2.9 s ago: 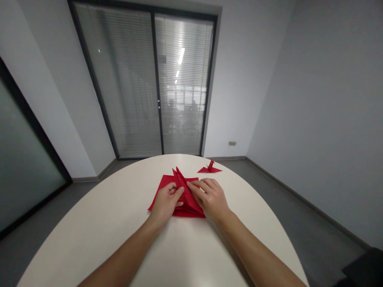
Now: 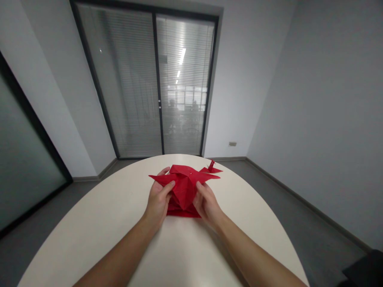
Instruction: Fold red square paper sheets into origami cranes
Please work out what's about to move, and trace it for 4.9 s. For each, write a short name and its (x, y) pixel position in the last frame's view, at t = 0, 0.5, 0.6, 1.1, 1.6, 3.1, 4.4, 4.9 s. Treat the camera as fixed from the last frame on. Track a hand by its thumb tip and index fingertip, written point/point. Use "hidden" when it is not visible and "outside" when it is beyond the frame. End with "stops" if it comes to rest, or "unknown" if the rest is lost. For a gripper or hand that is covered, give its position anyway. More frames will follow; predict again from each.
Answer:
red origami paper (crane / creased sheet): (184, 185) (189, 184) (190, 184) (192, 211) (187, 206) (186, 211) (190, 188) (185, 177)
left hand: (177, 181)/(169, 167) (164, 173)/(173, 168) (174, 177)/(175, 170) (185, 197)/(185, 191) (180, 178)/(174, 173) (185, 183)/(183, 182) (175, 179)/(172, 182) (166, 176)/(166, 171)
right hand: (196, 182)/(190, 174) (197, 184)/(194, 177) (197, 184)/(195, 178) (215, 173)/(195, 175) (204, 189)/(210, 185) (200, 209)/(187, 198) (205, 175)/(204, 172) (206, 177)/(205, 173)

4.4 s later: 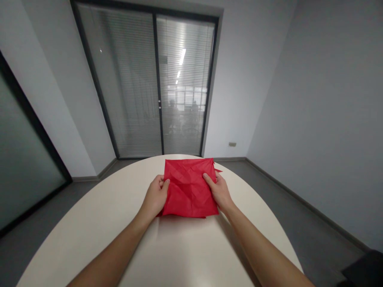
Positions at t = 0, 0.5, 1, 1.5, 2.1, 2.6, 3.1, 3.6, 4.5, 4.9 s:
red origami paper (crane / creased sheet): (189, 187) (184, 177) (178, 193) (176, 185) (162, 177) stops
red origami paper (crane / creased sheet): (218, 171) (218, 171) (218, 171) (202, 159) (169, 173) (150, 155) (153, 151) (146, 148) (152, 165) (151, 155)
stack of red paper sheets: (181, 210) (181, 210) (181, 210) (174, 190) (160, 182) stops
left hand: (174, 178)/(171, 181) (165, 176)/(165, 171) (165, 187)/(166, 181) (173, 198)/(176, 192) (176, 194)/(174, 185) (173, 196)/(167, 193) (174, 195)/(172, 195) (172, 194)/(171, 197) (168, 196)/(165, 195) (170, 196)/(168, 196)
right hand: (204, 174)/(203, 172) (205, 177)/(204, 173) (202, 192)/(191, 187) (206, 170)/(203, 164) (184, 196)/(180, 183) (177, 196)/(176, 192) (174, 203)/(168, 194) (173, 195)/(176, 195) (174, 209)/(175, 205) (175, 206)/(176, 207)

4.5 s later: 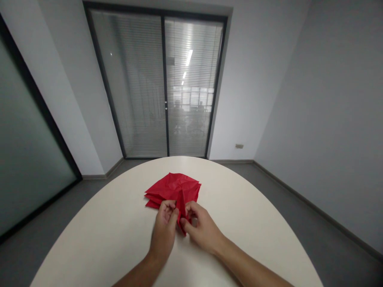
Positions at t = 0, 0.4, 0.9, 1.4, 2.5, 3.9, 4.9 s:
red origami paper (crane / creased sheet): (181, 212) (182, 208) (185, 207) (187, 207) (188, 220) (188, 217) (198, 218)
left hand: (178, 208)/(175, 206) (181, 208)/(178, 207) (188, 213)/(185, 214) (184, 209)/(183, 209) (187, 212)/(182, 214) (185, 208)/(182, 208) (193, 222)/(190, 209)
right hand: (184, 222)/(185, 217) (185, 218)/(186, 220) (188, 204)/(191, 207) (188, 205)/(193, 204) (187, 209)/(189, 200) (191, 206)/(191, 206) (192, 203)/(193, 202)

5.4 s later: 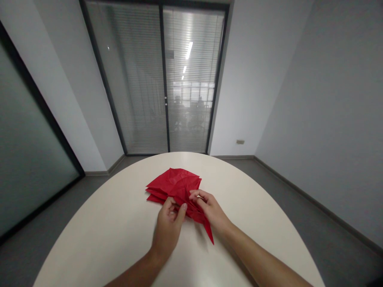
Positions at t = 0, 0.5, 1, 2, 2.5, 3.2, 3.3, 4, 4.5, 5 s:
red origami paper (crane / creased sheet): (195, 210) (189, 208) (189, 206) (191, 205) (196, 203) (194, 195) (194, 196) (192, 190) (187, 192) (181, 193)
left hand: (186, 204)/(182, 208) (180, 198)/(178, 210) (183, 200)/(182, 207) (187, 205)/(185, 206) (187, 207)/(185, 202) (185, 203)/(177, 189) (185, 204)/(181, 192) (175, 199)/(174, 195) (164, 190)/(164, 187) (165, 190)/(167, 189)
right hand: (193, 195)/(192, 201) (191, 204)/(187, 200) (189, 205)/(189, 198) (198, 194)/(194, 194) (207, 188)/(206, 184) (206, 193)/(202, 198) (206, 193)/(202, 199) (213, 195)/(213, 189) (218, 185)/(214, 184) (206, 211)/(206, 171)

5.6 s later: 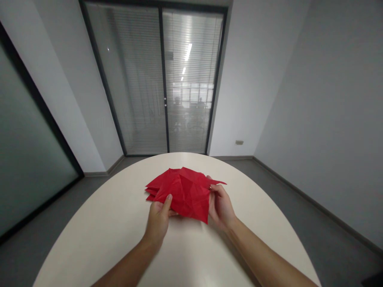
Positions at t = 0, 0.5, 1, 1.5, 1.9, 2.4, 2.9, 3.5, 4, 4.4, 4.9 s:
red origami paper (crane / creased sheet): (186, 194) (187, 194) (190, 191) (189, 195) (185, 205) (192, 208) (184, 172) (174, 189) (175, 188) (177, 191) (177, 198)
stack of red paper sheets: (153, 191) (153, 191) (153, 191) (153, 191) (153, 191) (153, 191) (153, 191) (174, 195) (175, 194) (176, 197) (177, 204)
left hand: (175, 194)/(178, 195) (166, 191)/(171, 186) (181, 197)/(183, 190) (173, 197)/(177, 187) (161, 188)/(178, 185) (177, 198)/(179, 193) (165, 171)/(161, 170) (161, 179)/(161, 179) (156, 185)/(158, 180) (159, 190)/(160, 186) (158, 198)/(160, 187)
right hand: (209, 183)/(207, 180) (199, 189)/(196, 185) (200, 186)/(196, 181) (200, 188)/(199, 181) (197, 196)/(191, 191) (204, 183)/(199, 184) (208, 176)/(204, 173) (192, 195)/(181, 187) (180, 217)/(176, 196) (186, 216)/(178, 205) (177, 212)/(176, 211)

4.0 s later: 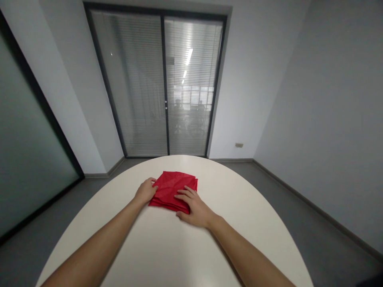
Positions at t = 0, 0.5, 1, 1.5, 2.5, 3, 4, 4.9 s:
red origami paper (crane / creased sheet): (174, 189) (176, 192) (175, 198) (184, 210) (149, 198) (122, 191) stops
stack of red paper sheets: (174, 195) (175, 198) (175, 204) (184, 213) (149, 200) (122, 192) (125, 190) (122, 191)
left hand: (156, 186)/(158, 182) (159, 192)/(160, 188) (157, 199)/(159, 188) (173, 198)/(174, 188) (171, 204)/(165, 191) (158, 186)/(154, 178) unknown
right hand: (178, 216)/(174, 197) (184, 216)/(176, 205) (175, 212)/(175, 210) (166, 213)/(172, 194) (205, 200)/(205, 192) (195, 192)/(199, 187) (187, 192)/(191, 181) (187, 192)/(190, 182)

